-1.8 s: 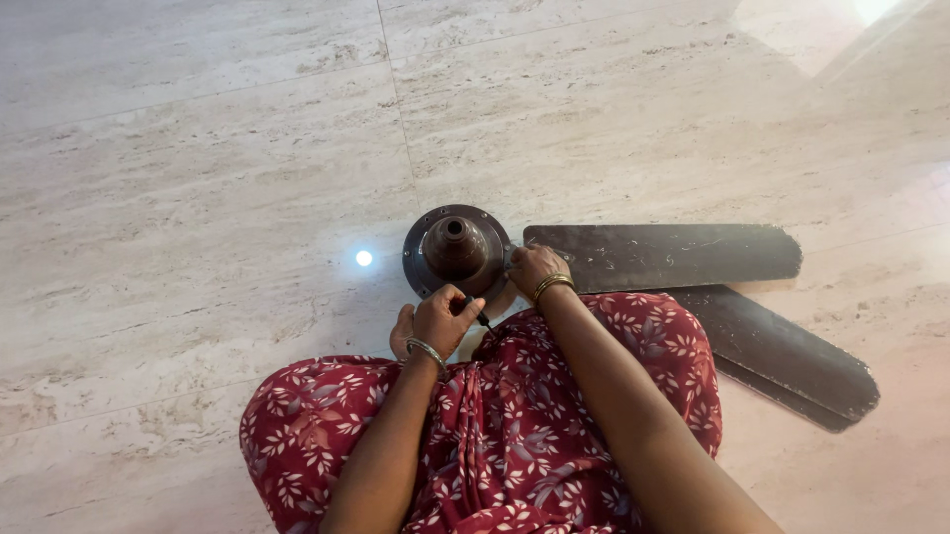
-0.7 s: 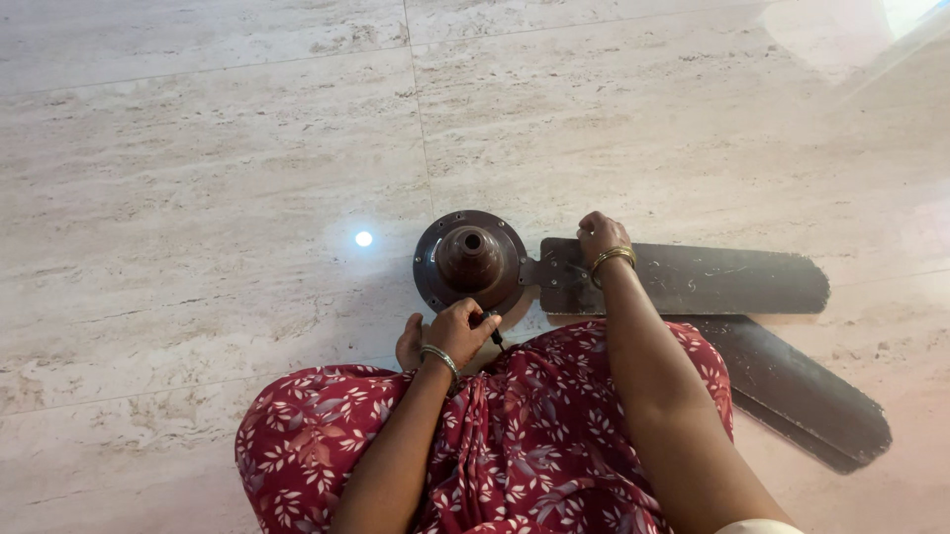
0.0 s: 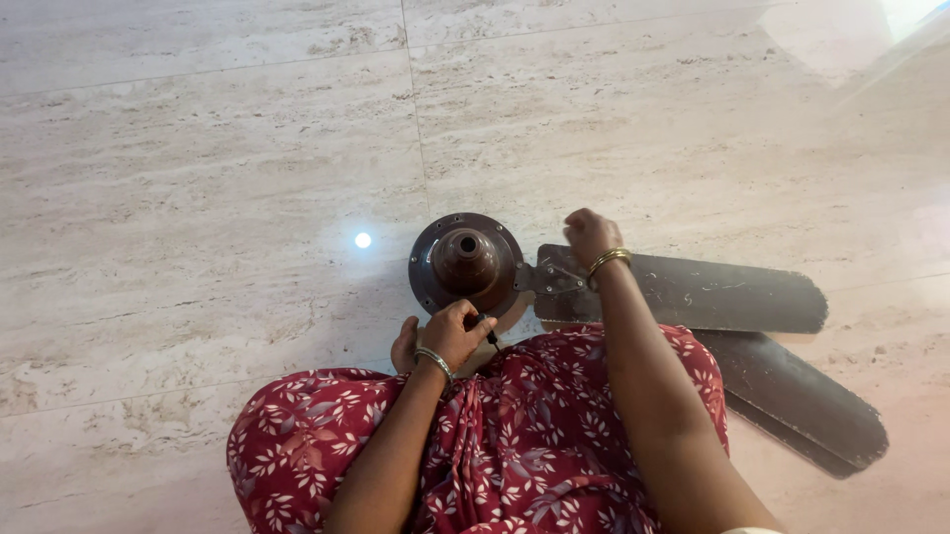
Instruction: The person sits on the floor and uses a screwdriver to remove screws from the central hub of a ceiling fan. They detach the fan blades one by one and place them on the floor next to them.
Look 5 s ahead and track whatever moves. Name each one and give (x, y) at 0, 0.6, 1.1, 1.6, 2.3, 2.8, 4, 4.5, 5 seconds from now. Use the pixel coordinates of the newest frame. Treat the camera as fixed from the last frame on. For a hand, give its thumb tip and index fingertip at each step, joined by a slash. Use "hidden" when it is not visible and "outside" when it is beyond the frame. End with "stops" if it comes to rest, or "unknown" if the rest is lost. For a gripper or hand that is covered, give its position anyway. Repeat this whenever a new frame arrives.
black-handled screwdriver: (485, 329) (541, 262) (559, 246) (556, 246) (548, 244) (554, 246) (551, 247) (534, 241) (540, 241)
left hand: (495, 321)/(474, 320) (478, 315)/(463, 299) (469, 329)/(457, 302) (472, 330)/(459, 303) stops
right hand: (566, 233)/(566, 226) (525, 277)/(529, 265) (546, 250)/(556, 238) (545, 250)/(555, 239) (542, 254)/(538, 245) (541, 250)/(551, 239) (547, 256)/(549, 244) (532, 249)/(535, 237) (536, 254)/(533, 242)

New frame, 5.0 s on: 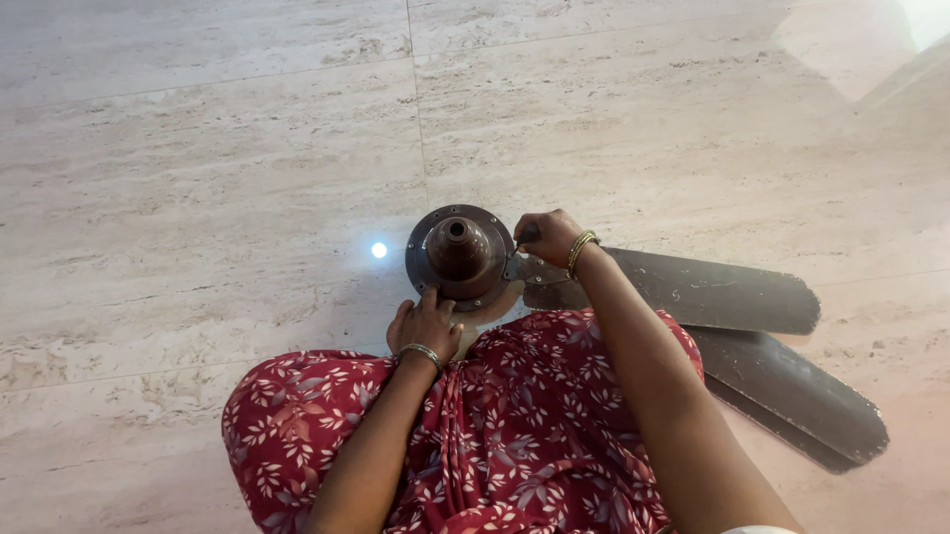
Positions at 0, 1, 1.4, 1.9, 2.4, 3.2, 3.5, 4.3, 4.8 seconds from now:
black-handled screwdriver: (525, 237) (527, 237) (528, 238) (527, 242) (530, 240) (523, 244) (520, 246) (542, 227) (542, 226)
dark brown fan blade: (675, 289) (675, 289) (680, 281) (684, 291) (675, 256) (687, 293) (684, 271) (678, 245) (678, 245)
left hand: (458, 329)/(448, 303) (514, 242)/(521, 231) (522, 241)/(520, 231) (529, 242)/(519, 234) (529, 242)/(526, 233) (524, 247)/(515, 237) (530, 239)/(502, 234) (482, 258)/(461, 208) (480, 258)/(464, 210)
right hand: (521, 249)/(519, 238) (516, 247)/(519, 235) (515, 247)/(519, 237) (514, 250)/(518, 241) (518, 247)/(522, 242) (513, 253)/(515, 242) (508, 256)/(511, 247) (530, 231)/(541, 225) (527, 226)/(540, 227)

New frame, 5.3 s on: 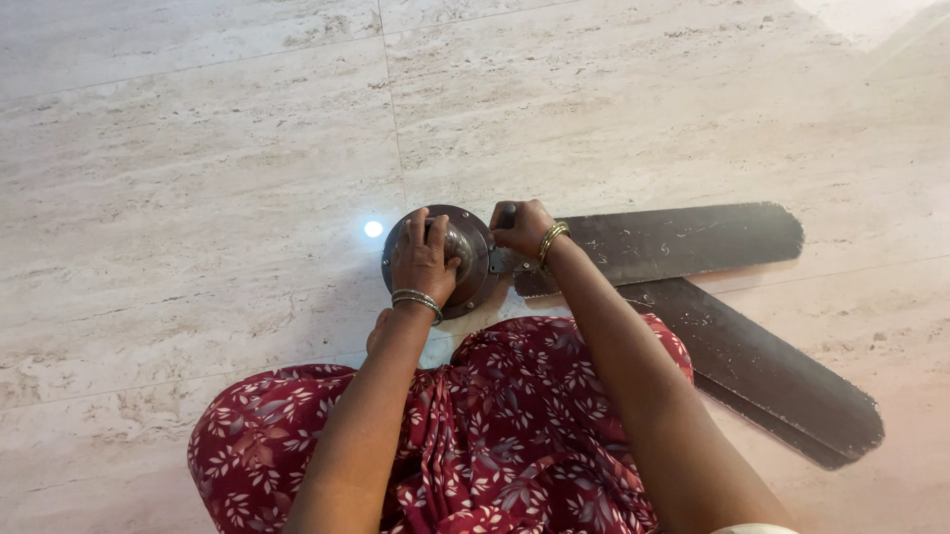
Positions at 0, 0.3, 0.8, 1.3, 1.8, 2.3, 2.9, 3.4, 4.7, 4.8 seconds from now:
black-handled screwdriver: (505, 221) (500, 235) (530, 227) (528, 227) (527, 228) (526, 230) (518, 233) (513, 233) (500, 238) (500, 240)
right hand: (493, 236)/(495, 231) (492, 249)/(490, 245) (514, 232)/(513, 227) (515, 233)/(517, 227) (518, 239)/(526, 225) (519, 240)/(527, 227) (510, 242)/(521, 223) (509, 241)/(522, 226) (508, 242)/(512, 241) (509, 243)/(513, 242)

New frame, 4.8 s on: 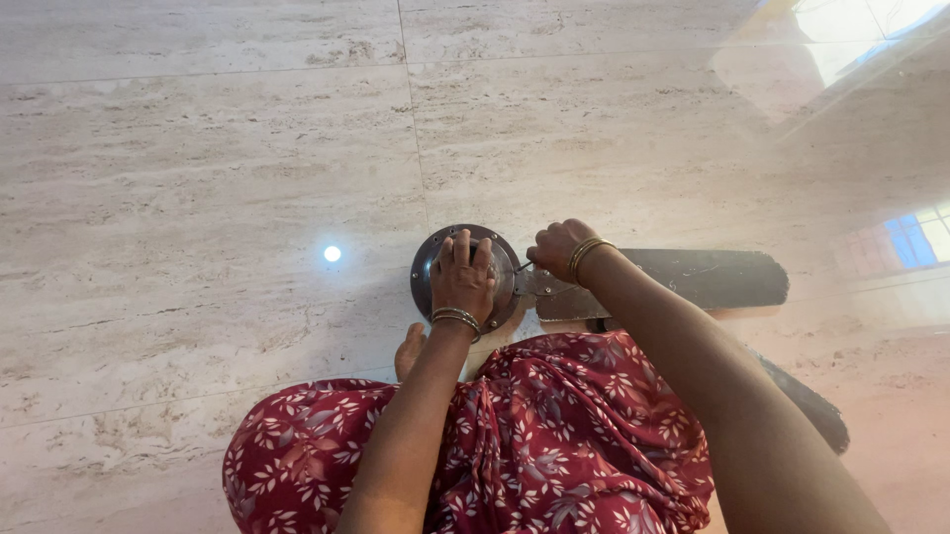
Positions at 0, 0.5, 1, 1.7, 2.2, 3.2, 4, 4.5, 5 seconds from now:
black-handled screwdriver: (531, 261) (519, 260) (530, 269) (532, 266) (530, 296) (552, 280) stops
dark brown fan blade: (662, 280) (662, 280) (662, 280) (663, 286) (673, 323) (668, 317) stops
left hand: (491, 281)/(485, 240) (496, 281)/(495, 244) (495, 281)/(496, 243) (499, 286)/(499, 244) (492, 288)/(501, 248) (490, 290)/(497, 238) (531, 303)/(534, 282) (531, 297)/(537, 273) (537, 283)/(537, 277)
right hand: (542, 264)/(542, 263) (535, 273)/(536, 270) (540, 261)/(543, 263) (552, 272)/(552, 269) (537, 320)/(542, 304) (557, 292)/(561, 275) (555, 293)/(557, 280) (554, 290)/(555, 277) (550, 248)/(542, 253)

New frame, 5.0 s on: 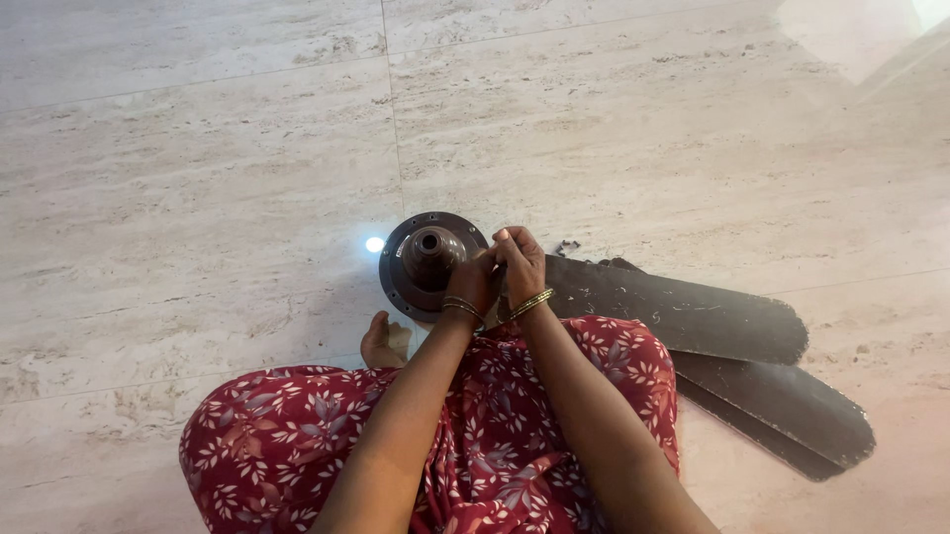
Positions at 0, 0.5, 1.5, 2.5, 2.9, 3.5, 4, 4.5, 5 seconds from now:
black-handled screwdriver: (500, 264) (502, 249) (509, 256) (504, 256) (500, 253) (503, 251) (513, 254) stops
dark brown fan blade: (659, 309) (652, 291) (656, 310) (648, 306) stops
left hand: (500, 267)/(501, 261) (485, 311)/(484, 286) (456, 316)/(482, 288) (454, 317)/(481, 286) (456, 314)/(481, 286) (457, 314)/(481, 286) (460, 316)/(482, 286) stops
right hand: (502, 231)/(496, 236) (492, 226)/(488, 233) (529, 208)/(524, 223) (521, 212)/(516, 227) (510, 208)/(506, 221) (500, 226)/(502, 232) (498, 263)/(500, 254) (504, 261)/(508, 254) (503, 270)/(502, 260)

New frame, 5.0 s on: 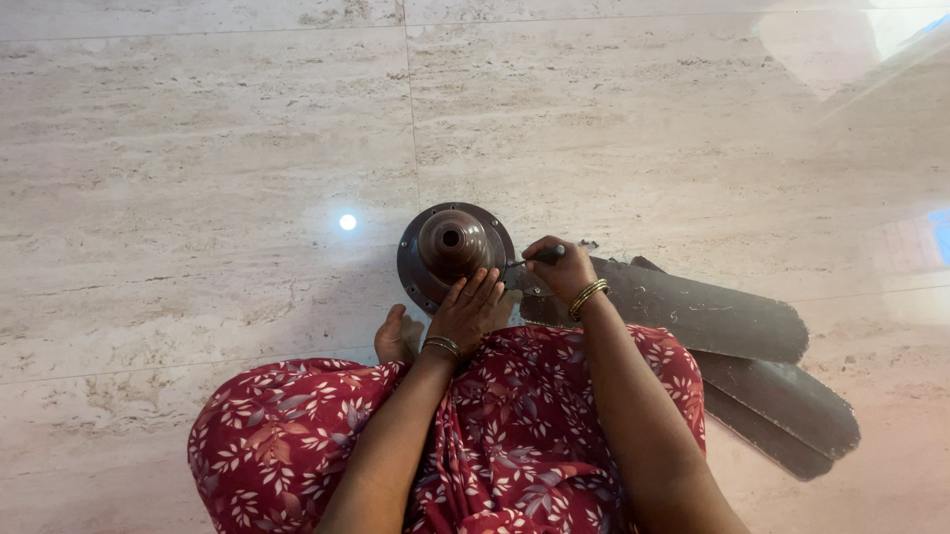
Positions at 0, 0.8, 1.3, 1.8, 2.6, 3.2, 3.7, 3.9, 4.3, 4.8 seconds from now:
dark brown fan blade: (667, 310) (667, 310) (666, 312) (670, 320) (671, 297) (675, 347) (685, 334) (682, 312) (683, 297) (682, 300)
left hand: (481, 311)/(501, 280) (479, 311)/(501, 280) (498, 303)/(504, 271) (529, 254)/(539, 242) (532, 247)/(532, 240) (525, 251)/(533, 239) (537, 253)/(552, 231) (519, 272)/(527, 250) (486, 312)/(498, 281) (486, 311)/(498, 280)
right hand: (527, 266)/(526, 256) (528, 261)/(529, 252) (522, 265)/(523, 254) (520, 260)/(527, 261) (527, 257)/(529, 258) (523, 256)/(529, 249) (528, 257)/(533, 251) (541, 250)/(545, 243) stops

